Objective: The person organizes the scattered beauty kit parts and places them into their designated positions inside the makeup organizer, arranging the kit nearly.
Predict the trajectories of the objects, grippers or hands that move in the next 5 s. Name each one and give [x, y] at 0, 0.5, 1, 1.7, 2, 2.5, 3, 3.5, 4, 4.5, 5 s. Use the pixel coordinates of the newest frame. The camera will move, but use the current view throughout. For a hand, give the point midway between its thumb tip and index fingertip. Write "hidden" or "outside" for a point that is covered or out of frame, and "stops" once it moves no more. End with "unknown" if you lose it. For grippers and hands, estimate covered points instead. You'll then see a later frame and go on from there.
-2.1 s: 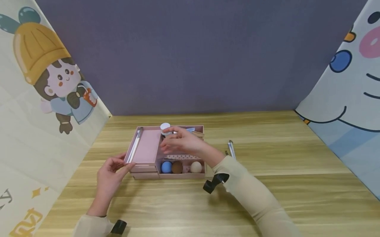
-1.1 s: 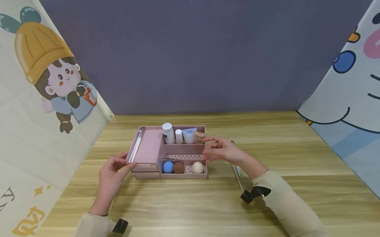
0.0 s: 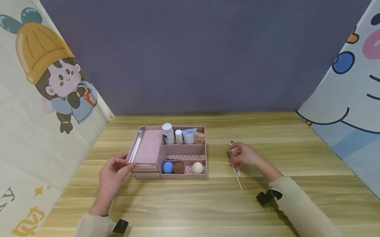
cream makeup brush with dark tip: [235, 171] [232, 171] [232, 171] [229, 164] [225, 162] [221, 159] [220, 153] [215, 148] [209, 145] [199, 141] [187, 140]
right hand: [231, 156] [228, 163] [227, 164] [224, 155] [223, 152] [221, 149] [219, 144] [215, 138] [209, 133] [198, 130] [187, 127]

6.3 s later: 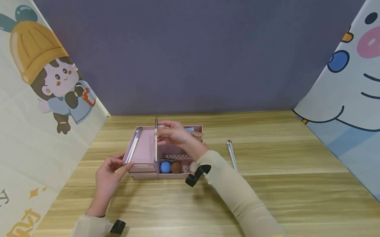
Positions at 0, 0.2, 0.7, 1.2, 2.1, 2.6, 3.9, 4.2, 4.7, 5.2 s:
cream makeup brush with dark tip: [156, 139] [152, 139] [146, 138] [140, 138] [137, 146] stops
right hand: [157, 128] [154, 129] [148, 129] [143, 130] [141, 138] [139, 137] [161, 140] [169, 140] [184, 140] [197, 144]

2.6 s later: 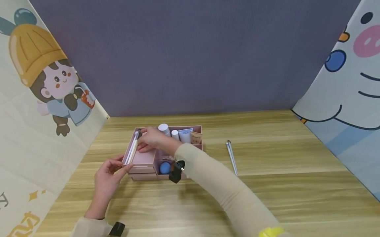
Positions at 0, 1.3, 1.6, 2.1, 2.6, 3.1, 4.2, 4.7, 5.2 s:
slim white-lavender makeup pencil: [231, 159] [231, 159] [231, 159] [231, 159] [231, 159] [231, 159] [231, 159] [224, 156] [222, 156]
right hand: [138, 138] [160, 140] [168, 141] [183, 141] [197, 144] [213, 144] [232, 149] [231, 150] [226, 153]

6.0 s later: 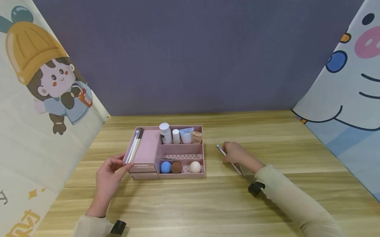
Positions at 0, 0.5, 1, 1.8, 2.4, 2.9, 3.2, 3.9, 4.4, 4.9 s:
slim white-lavender makeup pencil: [229, 159] [230, 158] [227, 156] [226, 152] [223, 148] [220, 143] [219, 140] [215, 135] [210, 133] [204, 133]
right hand: [226, 157] [226, 154] [226, 151] [226, 148] [224, 142] [221, 138] [219, 136] [215, 130] [210, 128] [203, 127]

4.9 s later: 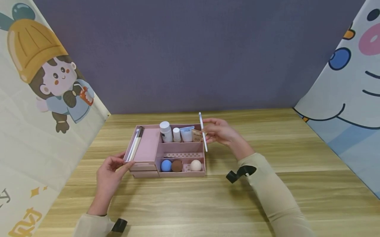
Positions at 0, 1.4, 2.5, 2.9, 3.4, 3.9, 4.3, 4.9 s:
slim white-lavender makeup pencil: [204, 132] [182, 132] [163, 134] [157, 135] [149, 135] [141, 138] [140, 139] [138, 145]
right hand: [204, 126] [183, 126] [163, 128] [158, 130] [150, 130] [143, 133] [140, 136] [142, 140]

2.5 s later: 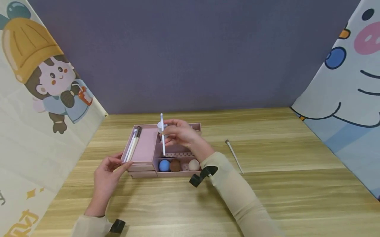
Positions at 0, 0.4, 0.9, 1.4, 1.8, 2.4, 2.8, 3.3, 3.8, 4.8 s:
slim white-lavender makeup pencil: [163, 134] [157, 135] [148, 135] [141, 138] [139, 140] [138, 145] stops
right hand: [163, 128] [157, 130] [150, 130] [142, 133] [140, 136] [141, 140] [139, 138] [145, 134] [161, 133] [206, 135]

